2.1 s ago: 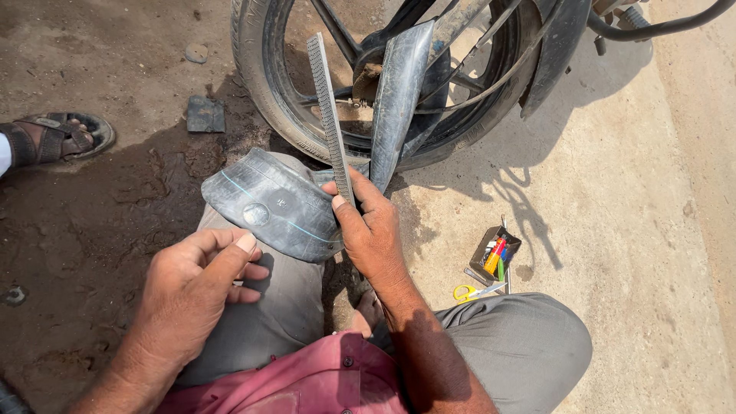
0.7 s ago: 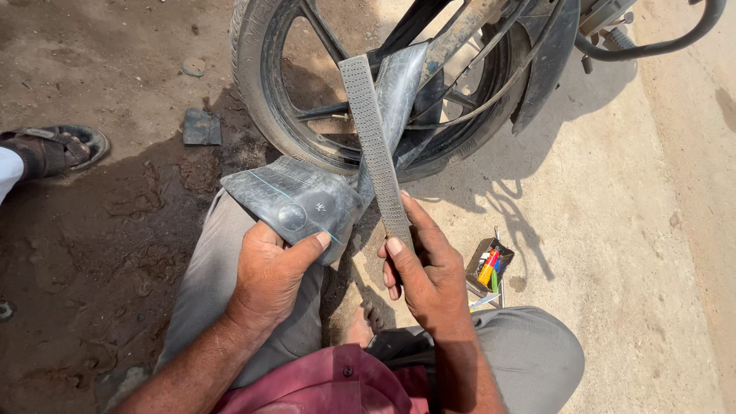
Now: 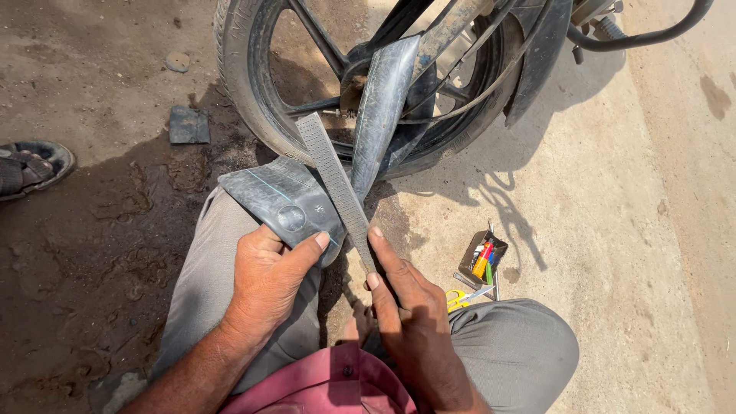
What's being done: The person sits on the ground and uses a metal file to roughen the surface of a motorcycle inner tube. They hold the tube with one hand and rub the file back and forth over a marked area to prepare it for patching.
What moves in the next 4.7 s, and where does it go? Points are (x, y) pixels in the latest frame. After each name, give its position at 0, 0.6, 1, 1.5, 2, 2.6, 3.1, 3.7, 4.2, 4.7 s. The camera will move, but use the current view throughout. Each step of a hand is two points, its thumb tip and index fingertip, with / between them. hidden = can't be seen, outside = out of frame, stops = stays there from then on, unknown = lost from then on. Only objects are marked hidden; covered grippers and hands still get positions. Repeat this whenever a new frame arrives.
flat metal file: (342, 198) (335, 223) (331, 218) (339, 195) (358, 219) (348, 205) (346, 200) (341, 235) (342, 198) (369, 215)
left hand: (322, 239)/(326, 222) (324, 241)/(329, 227) (324, 241)/(325, 222) (322, 241)/(324, 213) (321, 242)/(326, 219) (324, 241)/(333, 227) (325, 241)/(327, 226) (324, 244)/(329, 225) (324, 244)/(331, 224) (325, 230)/(332, 204)
right hand: (371, 281)/(372, 233) (374, 299)/(372, 254) (370, 291)/(367, 241) (379, 286)/(379, 241) (385, 290)/(386, 246) (379, 283)/(381, 235) (382, 294)/(385, 253) (373, 298)/(372, 250) (379, 285)/(382, 241) (391, 307)/(392, 261)

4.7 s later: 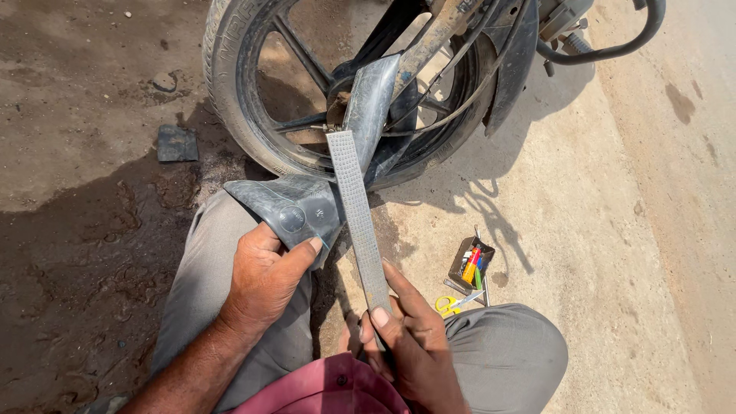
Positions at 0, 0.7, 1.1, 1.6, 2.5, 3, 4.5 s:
flat metal file: (360, 228) (347, 248) (356, 243) (352, 248) (337, 218) (340, 218) (349, 203)
right hand: (385, 316)/(384, 271) (381, 315)/(379, 270) (384, 312)/(382, 266) (393, 323)/(388, 280) (384, 310)/(385, 264) (383, 316)/(383, 268) (384, 296)/(386, 253)

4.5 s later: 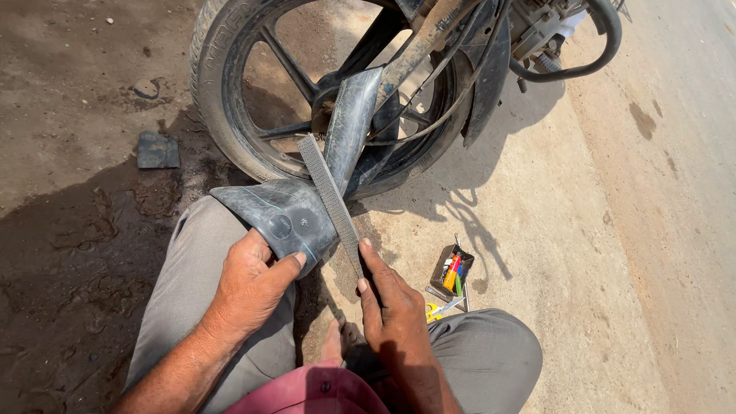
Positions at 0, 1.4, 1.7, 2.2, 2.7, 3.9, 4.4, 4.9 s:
flat metal file: (335, 209) (333, 256) (336, 221) (335, 254) (322, 256) (462, 345) hidden hidden
right hand: (368, 301)/(370, 258) (368, 311)/(367, 268) (370, 308)/(372, 264) (368, 313)/(367, 270) (360, 321)/(359, 278) (444, 360)/(450, 354) (414, 362)/(429, 352) (432, 268)/(470, 270)

